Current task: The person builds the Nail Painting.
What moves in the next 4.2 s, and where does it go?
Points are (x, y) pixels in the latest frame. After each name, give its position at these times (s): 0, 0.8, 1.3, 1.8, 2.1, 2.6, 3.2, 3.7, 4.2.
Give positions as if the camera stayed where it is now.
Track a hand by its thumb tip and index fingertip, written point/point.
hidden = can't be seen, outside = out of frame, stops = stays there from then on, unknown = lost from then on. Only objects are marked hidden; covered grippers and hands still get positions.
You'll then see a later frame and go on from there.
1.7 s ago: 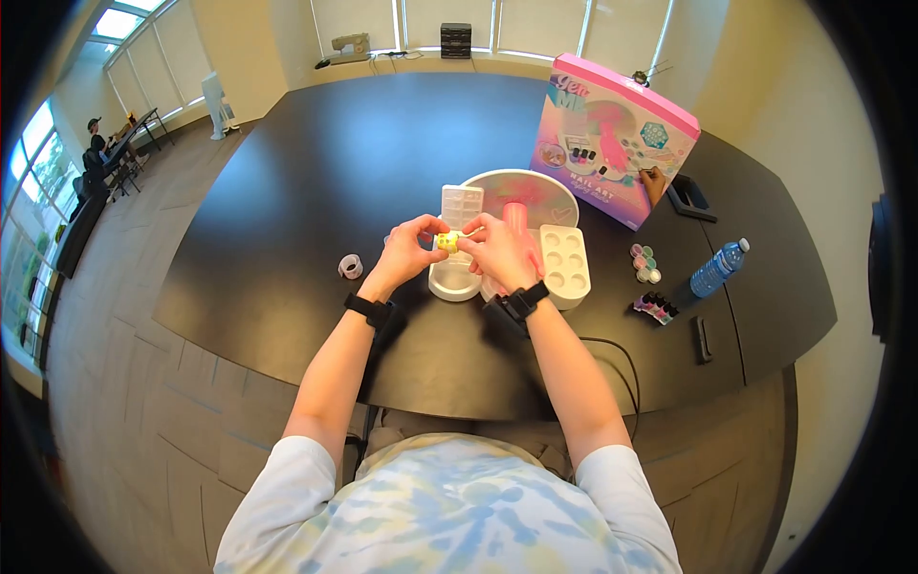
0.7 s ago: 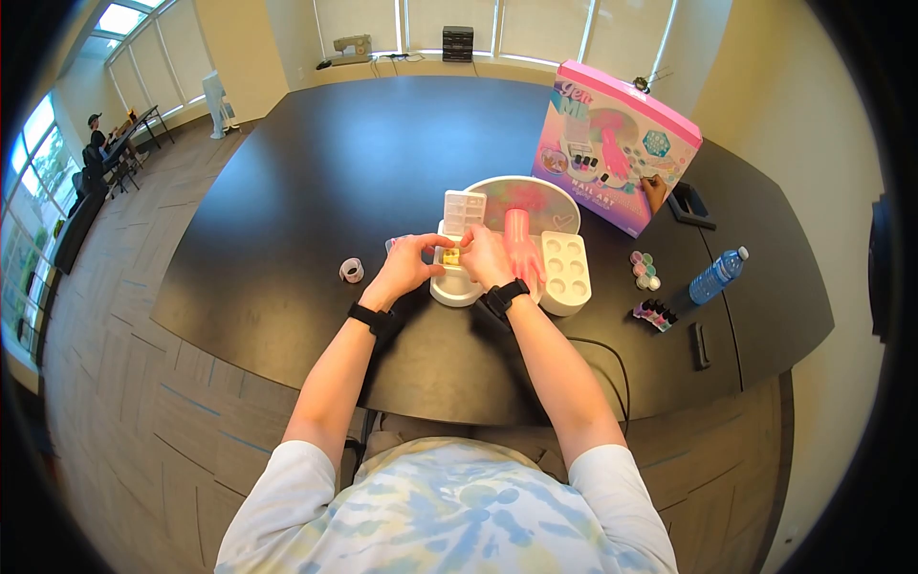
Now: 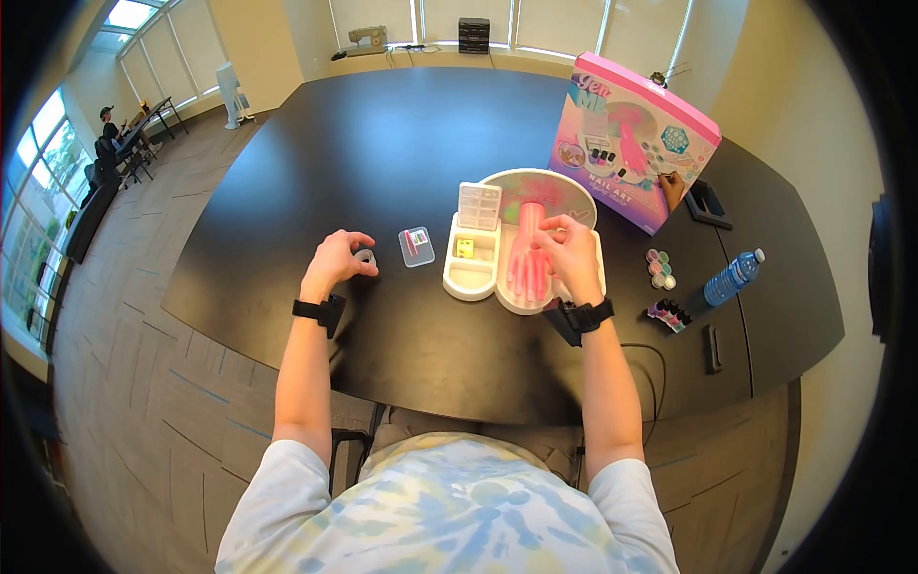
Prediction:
white and pink sticker roll: (364, 260) (456, 244) (482, 246) stops
left hand: (369, 267)/(367, 241) (452, 250)/(454, 229) (483, 255)/(481, 234) (477, 260)/(485, 238) (474, 254)/(482, 236) (447, 251)/(449, 225) (448, 264)/(446, 241) stops
right hand: (537, 230)/(541, 226) (480, 240)/(485, 230) (493, 244)/(498, 227) (497, 243)/(498, 234) (502, 246)/(497, 243) (538, 226)/(539, 222) (718, 288)/(721, 282) (667, 306)/(668, 286) (660, 284)/(660, 272)

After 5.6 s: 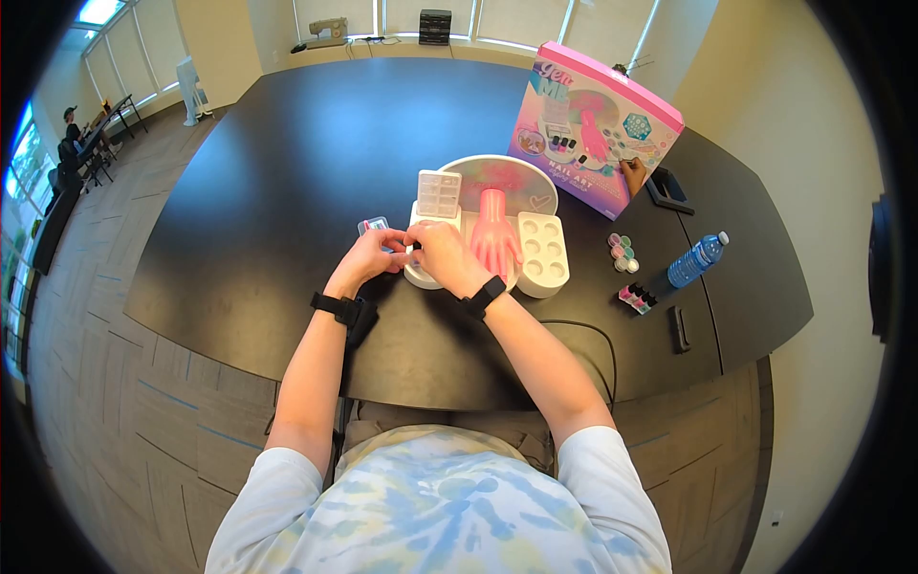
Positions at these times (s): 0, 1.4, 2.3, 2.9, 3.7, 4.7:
light pink nail polish bottle: (627, 293) (624, 285) (429, 251) stops
pale glitter nail polish bottle: (634, 297) (634, 297) (634, 297) (634, 297) (634, 295) (465, 243)
right hand: (418, 247)/(411, 241) (631, 279)/(632, 266) (431, 247)/(425, 229) (429, 249)/(427, 234) (646, 292)/(648, 270) (471, 234)/(474, 214)

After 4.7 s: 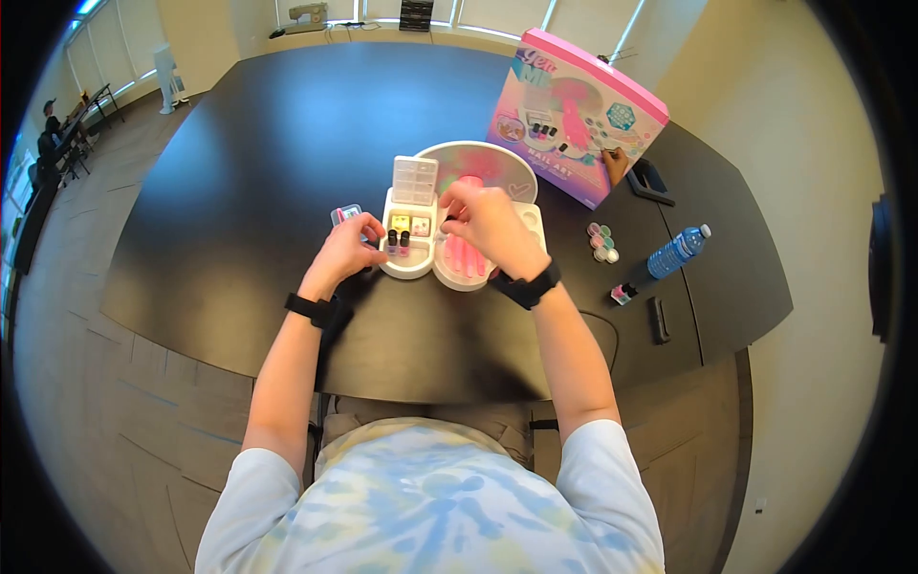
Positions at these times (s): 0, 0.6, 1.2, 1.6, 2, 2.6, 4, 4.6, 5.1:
pale glitter nail polish bottle: (442, 232) (419, 240) stops
hot pink nail polish bottle: (620, 293) (620, 293) (620, 293) (620, 293) (620, 293) (620, 293) (433, 278) stops
left hand: (385, 255)/(380, 231) (405, 251)/(407, 228) (405, 253)/(404, 229) (404, 254)/(402, 230) (394, 256)/(383, 232) (401, 257)/(375, 234) (388, 254)/(379, 242) stops
right hand: (449, 222)/(452, 202) (417, 237)/(419, 221) (420, 237)/(421, 221) (418, 239)/(419, 223) (487, 203)/(496, 182) (656, 255)/(664, 246) (436, 276)/(436, 259) (446, 265)/(445, 241) (630, 288)/(637, 267)

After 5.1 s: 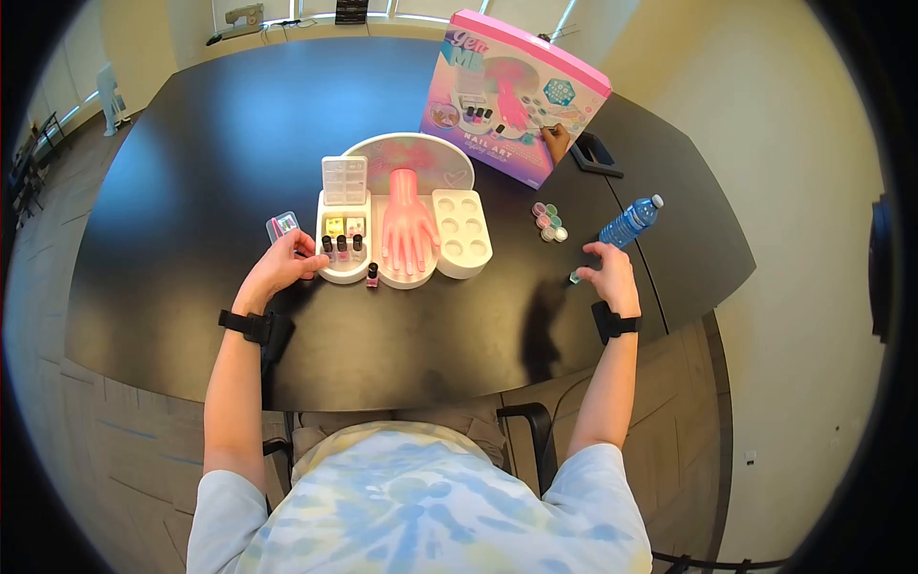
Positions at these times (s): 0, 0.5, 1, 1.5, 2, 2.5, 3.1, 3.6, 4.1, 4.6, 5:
mint green nail polish bottle: (575, 277) (544, 265) (444, 273) stops
purple glitter pot: (539, 210) (539, 210) (539, 210) (539, 210) (539, 210) (539, 208) (464, 196) (448, 200) stops
right hand: (581, 267)/(587, 245) (550, 261)/(551, 249) (448, 272)/(447, 255) (445, 273)/(440, 251) (542, 199)/(551, 184) (540, 206)/(540, 196) (464, 199)/(469, 181) (448, 204)/(449, 185) (449, 206)/(450, 191) (532, 182)/(537, 174) (547, 206)/(553, 199)

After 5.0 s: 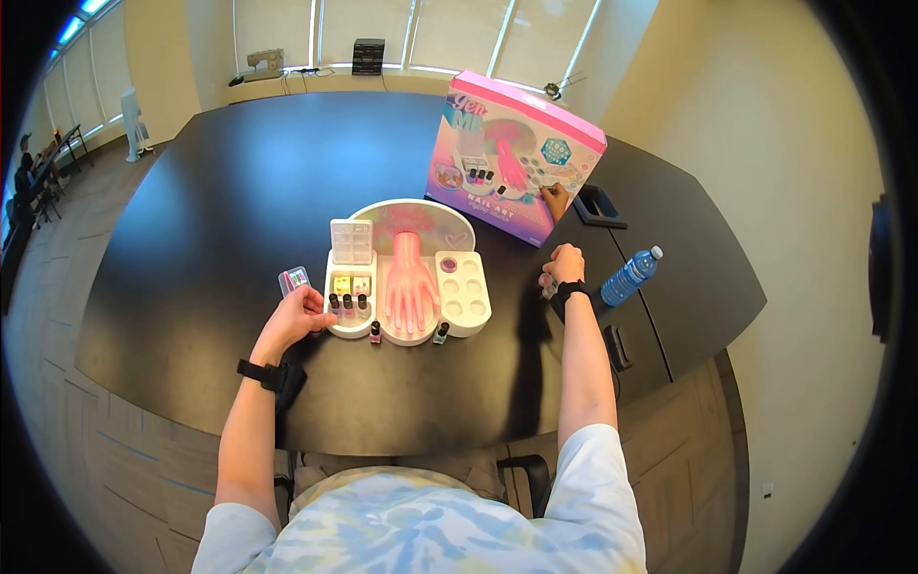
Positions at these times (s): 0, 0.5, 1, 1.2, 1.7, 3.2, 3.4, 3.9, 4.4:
green glitter pot: (555, 264) (501, 243) (471, 261) stops
pink glitter pot: (544, 280) (544, 280) (544, 280) (544, 280) (544, 280) (484, 267) (455, 277) stops
right hand: (548, 263)/(554, 256) (500, 246)/(507, 232) (470, 267)/(472, 252) (471, 269)/(471, 253) (470, 268)/(471, 256) (480, 267)/(483, 253) (453, 282)/(455, 265) (452, 284)/(452, 267) (455, 287)/(453, 274)

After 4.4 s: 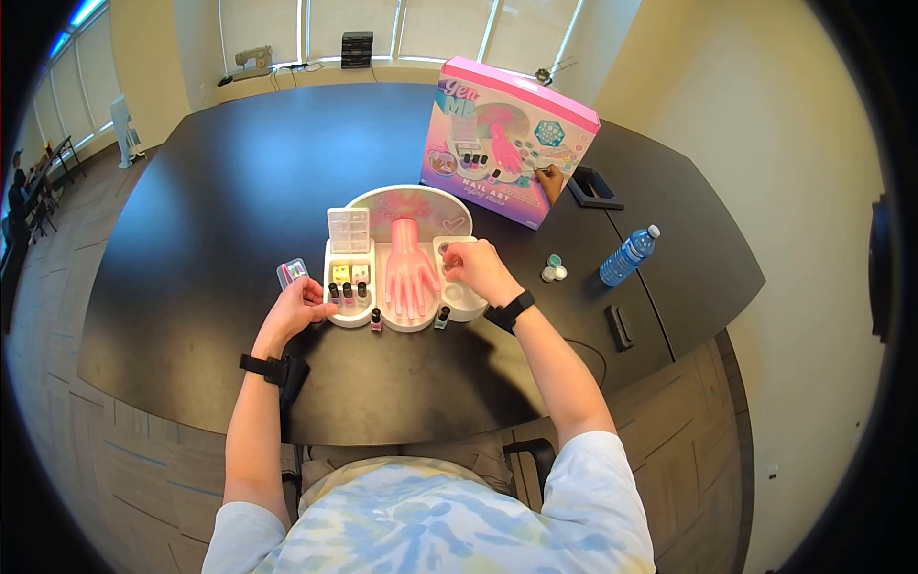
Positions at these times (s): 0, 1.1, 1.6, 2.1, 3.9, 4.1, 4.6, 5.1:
teal glitter pot: (554, 260) (555, 258) (525, 238) (475, 265) (474, 268) (474, 268) (474, 268) hidden
silver glitter pot: (548, 273) (548, 273) (548, 273) (548, 273) (548, 273) (545, 274) (499, 267) (456, 287)
right hand: (453, 271)/(451, 258) (550, 255)/(553, 246) (525, 241)/(528, 226) (473, 272)/(472, 255) (548, 274)/(546, 258) (545, 274)/(544, 260) (498, 271)/(499, 253) (455, 292)/(449, 271)

